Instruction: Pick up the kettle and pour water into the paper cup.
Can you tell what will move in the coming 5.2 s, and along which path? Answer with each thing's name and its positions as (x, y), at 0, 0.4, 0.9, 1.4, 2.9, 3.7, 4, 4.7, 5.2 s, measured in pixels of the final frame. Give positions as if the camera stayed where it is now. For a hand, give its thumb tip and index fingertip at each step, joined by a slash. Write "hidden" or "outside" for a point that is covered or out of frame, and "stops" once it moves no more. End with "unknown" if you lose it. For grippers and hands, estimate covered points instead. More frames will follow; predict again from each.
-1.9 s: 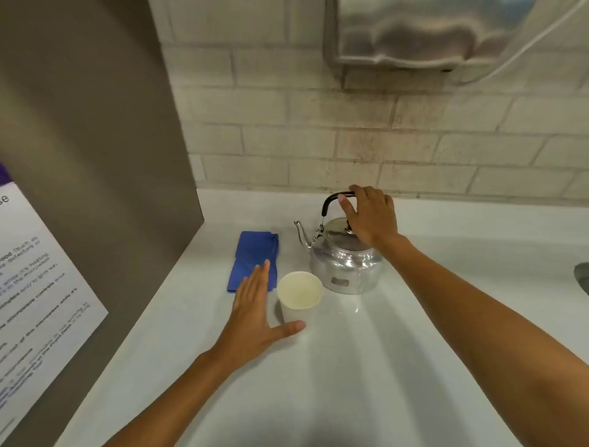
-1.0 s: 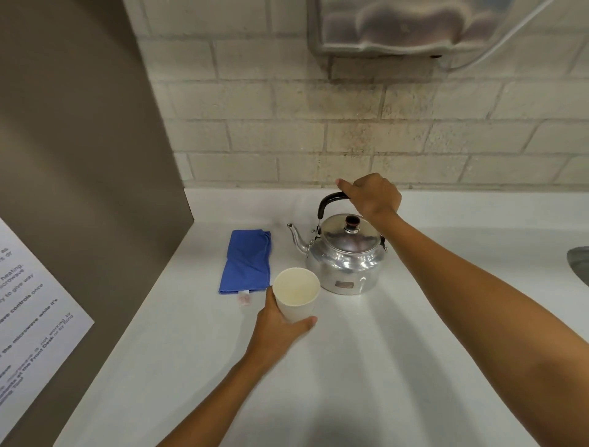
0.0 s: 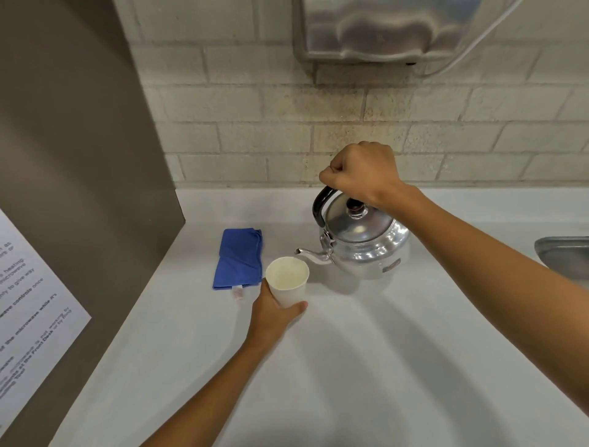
silver kettle with black handle: (365, 236) (373, 234) (368, 234) (367, 230) (379, 221) (377, 218) (377, 218) (370, 241) (336, 239)
right hand: (332, 169)/(355, 178) (331, 170)/(353, 178) (320, 174)/(339, 179) (316, 172)/(333, 178) (320, 165)/(339, 168) (315, 163)/(334, 164) (314, 164)/(333, 166) (332, 169)/(354, 179) (338, 175)/(343, 192)

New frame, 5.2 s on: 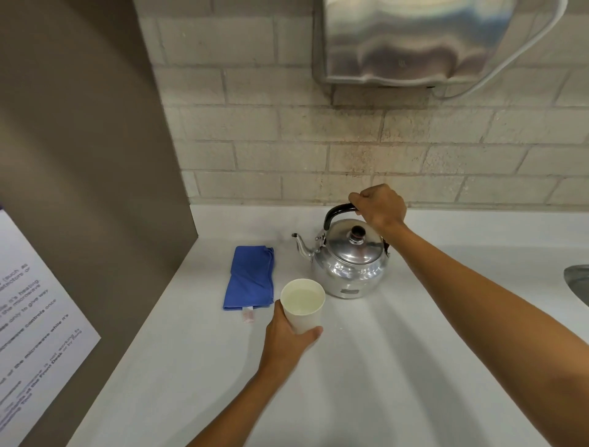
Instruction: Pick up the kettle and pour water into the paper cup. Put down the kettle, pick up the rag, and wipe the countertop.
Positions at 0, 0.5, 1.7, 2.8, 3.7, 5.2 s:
folded blue rag: (250, 277) (250, 277) (252, 275) (247, 349) (289, 420) (371, 357)
left hand: (324, 328)/(294, 295) (324, 327)/(294, 296) (265, 277)/(257, 259) (264, 347)/(269, 316) (316, 417)/(304, 375) (253, 379)/(240, 344)
right hand: (355, 197)/(359, 214) (347, 198)/(347, 213) (333, 324)/(350, 302) (335, 329)/(352, 303) (335, 329)/(352, 305) (344, 346)/(343, 315)

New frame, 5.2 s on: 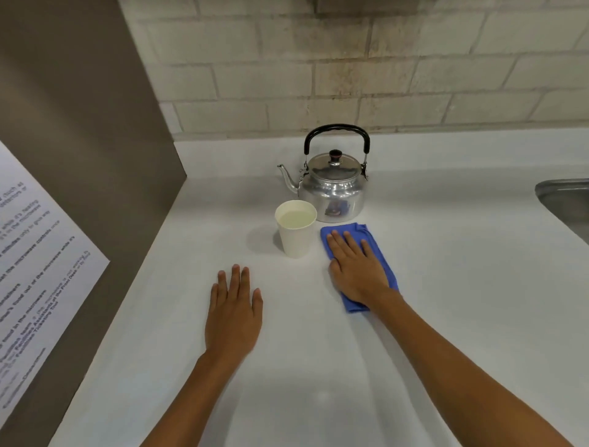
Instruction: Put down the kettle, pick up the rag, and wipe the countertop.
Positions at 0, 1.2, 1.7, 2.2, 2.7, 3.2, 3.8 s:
folded blue rag: (359, 266) (370, 290) (335, 327) (259, 313) (258, 312) (243, 279) (246, 221)
left hand: (255, 288)/(241, 262) (256, 288)/(241, 262) (255, 288)/(239, 262) (227, 283)/(216, 259) (266, 291)/(246, 265) (249, 260)/(239, 237) (252, 210)/(248, 196)
right hand: (335, 258)/(334, 233) (343, 283)/(339, 252) (303, 314)/(307, 275) (229, 296)/(235, 261) (318, 273)/(327, 244) (324, 272)/(341, 244) (323, 271)/(339, 242)

